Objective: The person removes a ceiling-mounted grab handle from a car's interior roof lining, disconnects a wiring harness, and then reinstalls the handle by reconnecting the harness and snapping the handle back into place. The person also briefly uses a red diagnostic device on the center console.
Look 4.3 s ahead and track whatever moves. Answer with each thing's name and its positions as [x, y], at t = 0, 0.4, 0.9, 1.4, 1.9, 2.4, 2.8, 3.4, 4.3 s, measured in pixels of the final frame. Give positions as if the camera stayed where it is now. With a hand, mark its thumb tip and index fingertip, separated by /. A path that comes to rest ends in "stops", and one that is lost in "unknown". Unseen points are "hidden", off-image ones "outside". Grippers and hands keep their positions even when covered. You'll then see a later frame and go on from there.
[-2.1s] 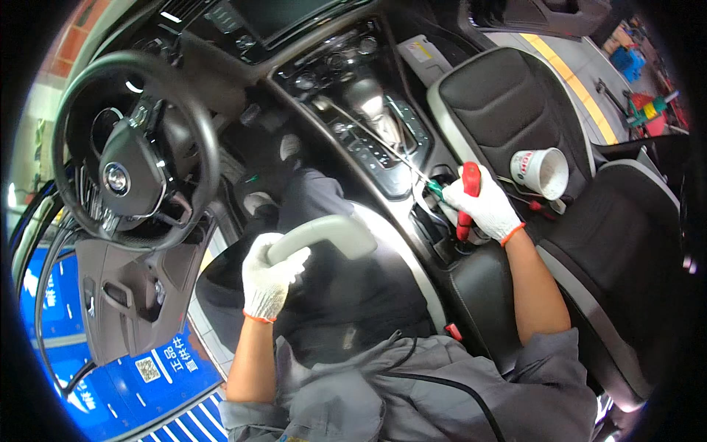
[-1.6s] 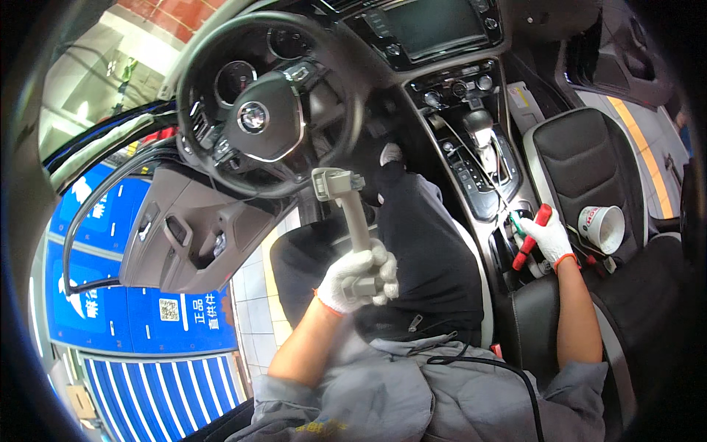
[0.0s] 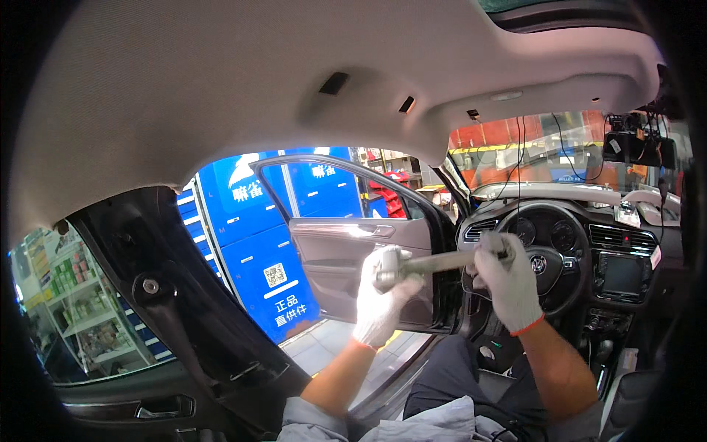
grey plastic grab handle: [440, 262] [407, 175] [393, 140] [379, 130] [372, 123] [383, 119] [384, 120] [391, 131] [399, 109]
left hand: [423, 278]/[406, 250] [379, 169]/[359, 148] [375, 123]/[346, 115] [364, 117]/[334, 125] [352, 126]/[330, 139] [367, 122]/[346, 137] [365, 120]/[347, 140] [374, 124]/[332, 111] [405, 143]/[408, 143]
right hand: [476, 259]/[479, 247] [455, 166]/[446, 166] [427, 128]/[425, 128] [405, 122]/[402, 125] [408, 118]/[406, 118] [414, 113]/[412, 120] [411, 110]/[410, 117] [418, 108]/[415, 118] [421, 123]/[430, 92]

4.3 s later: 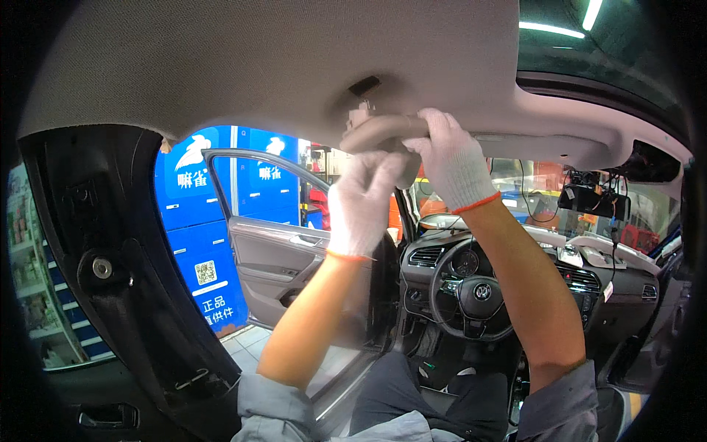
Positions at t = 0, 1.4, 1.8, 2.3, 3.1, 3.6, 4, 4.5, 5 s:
grey plastic grab handle: [392, 126] [397, 91] [399, 91] [397, 91] [412, 143] [443, 212] [410, 214] [396, 176] [417, 192]
left hand: [394, 159]/[393, 159] [358, 95]/[388, 126] [347, 93]/[388, 120] [343, 90]/[393, 123] [396, 136]/[413, 133] [338, 164]/[328, 156] [345, 140]/[335, 135] [362, 138]/[350, 141] [351, 154]/[351, 145]
right hand: [408, 144]/[423, 117] [398, 127]/[399, 150] [397, 125]/[400, 143] [407, 123]/[407, 134] [414, 142]/[411, 139] [446, 213]/[452, 203] [428, 170]/[434, 160] [434, 138]/[436, 125] [452, 161]/[453, 145]

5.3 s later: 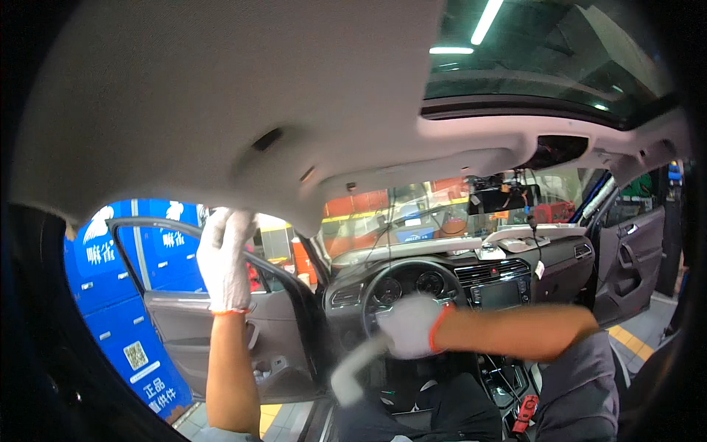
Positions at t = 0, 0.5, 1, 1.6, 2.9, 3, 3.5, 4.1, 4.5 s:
grey plastic grab handle: [362, 355] [458, 426] [458, 426] [458, 426] hidden hidden hidden hidden hidden
left hand: [239, 214]/[238, 203] [211, 214]/[210, 206] [208, 210]/[203, 198] [226, 213]/[225, 202] [190, 172]/[177, 152] [187, 173]/[175, 157] [214, 171]/[199, 151] [250, 165]/[246, 144] [236, 141]/[238, 109]
right hand: [397, 342]/[398, 330] [433, 416]/[448, 406] [371, 100]/[385, 72] [396, 92]/[407, 70] [223, 185]/[214, 170] [226, 178]/[216, 164] [167, 182]/[133, 138] [194, 184]/[176, 160] [194, 175]/[176, 154]

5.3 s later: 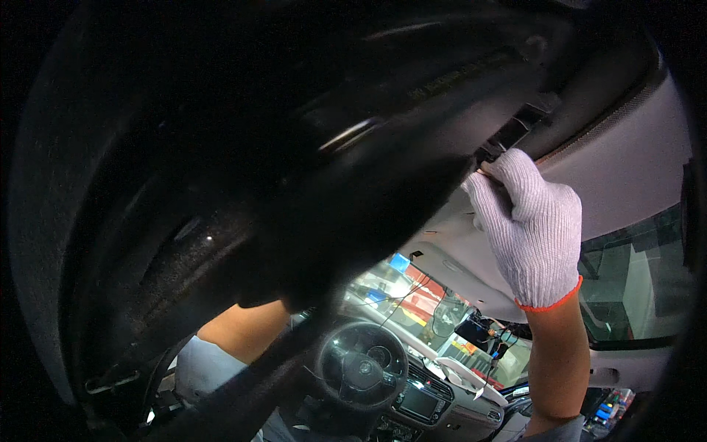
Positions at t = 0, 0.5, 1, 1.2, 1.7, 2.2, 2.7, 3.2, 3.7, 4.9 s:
left hand: [407, 177]/[420, 158] [394, 187]/[411, 166] [414, 189]/[424, 171] [417, 187]/[425, 169] [421, 187]/[424, 169] [424, 188]/[421, 170] [422, 187]/[408, 172] [411, 204]/[394, 199] [394, 212]/[378, 198] [390, 221]/[368, 212]
right hand: [468, 179]/[489, 177] [476, 181]/[487, 161] [453, 206]/[463, 195] [451, 204]/[457, 194] [444, 207]/[450, 197] [442, 199]/[449, 193] [435, 201]/[440, 195] [425, 220]/[426, 208] [404, 228]/[399, 226] [393, 238]/[392, 233]

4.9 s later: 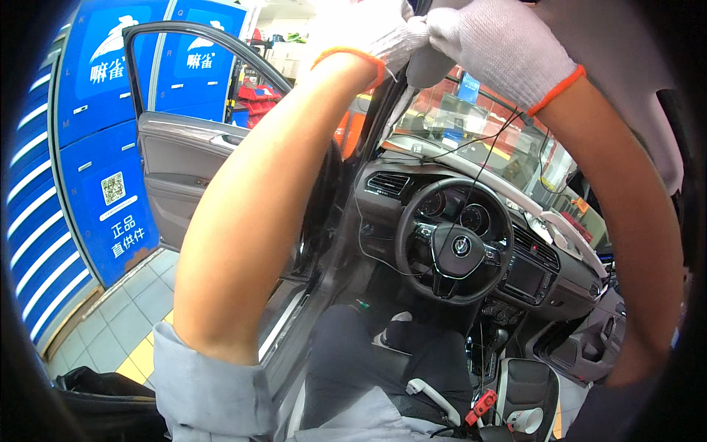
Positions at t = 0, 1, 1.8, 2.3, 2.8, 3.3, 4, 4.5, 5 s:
left hand: [431, 16]/[389, 16] [420, 67]/[401, 63] [380, 97]/[363, 98] [394, 73]/[385, 67] unknown
right hand: [448, 38]/[442, 32] [429, 83]/[434, 73] [437, 102]/[440, 101] [419, 103]/[425, 104] [416, 30]/[441, 36] unknown

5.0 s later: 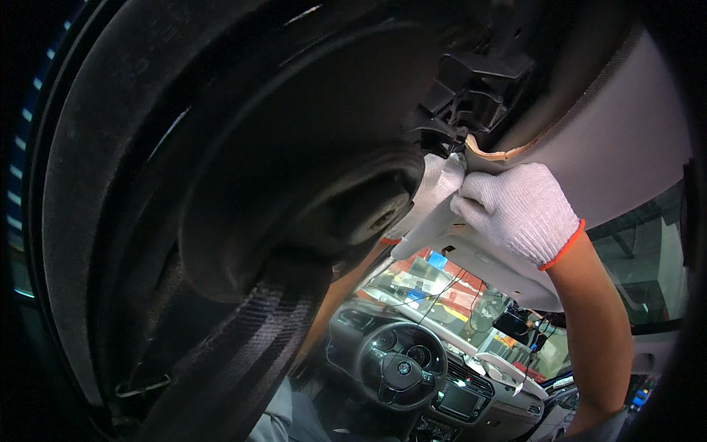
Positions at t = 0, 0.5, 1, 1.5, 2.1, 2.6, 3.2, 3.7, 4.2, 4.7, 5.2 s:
left hand: [440, 175]/[443, 161] [436, 184]/[440, 157] [444, 178]/[445, 151] [453, 169]/[451, 144] [462, 164]/[457, 148] [469, 165]/[471, 149] [450, 166]/[450, 150] [455, 167]/[454, 149] [439, 174]/[442, 153] stops
right hand: [461, 198]/[471, 195] [464, 197]/[475, 193] [462, 193]/[474, 187] [448, 183]/[464, 183] [456, 194]/[471, 187] [466, 190]/[482, 182] [466, 184]/[479, 173] [473, 195]/[483, 170] [473, 188]/[483, 173] [477, 173]/[491, 152] [472, 164]/[478, 147]

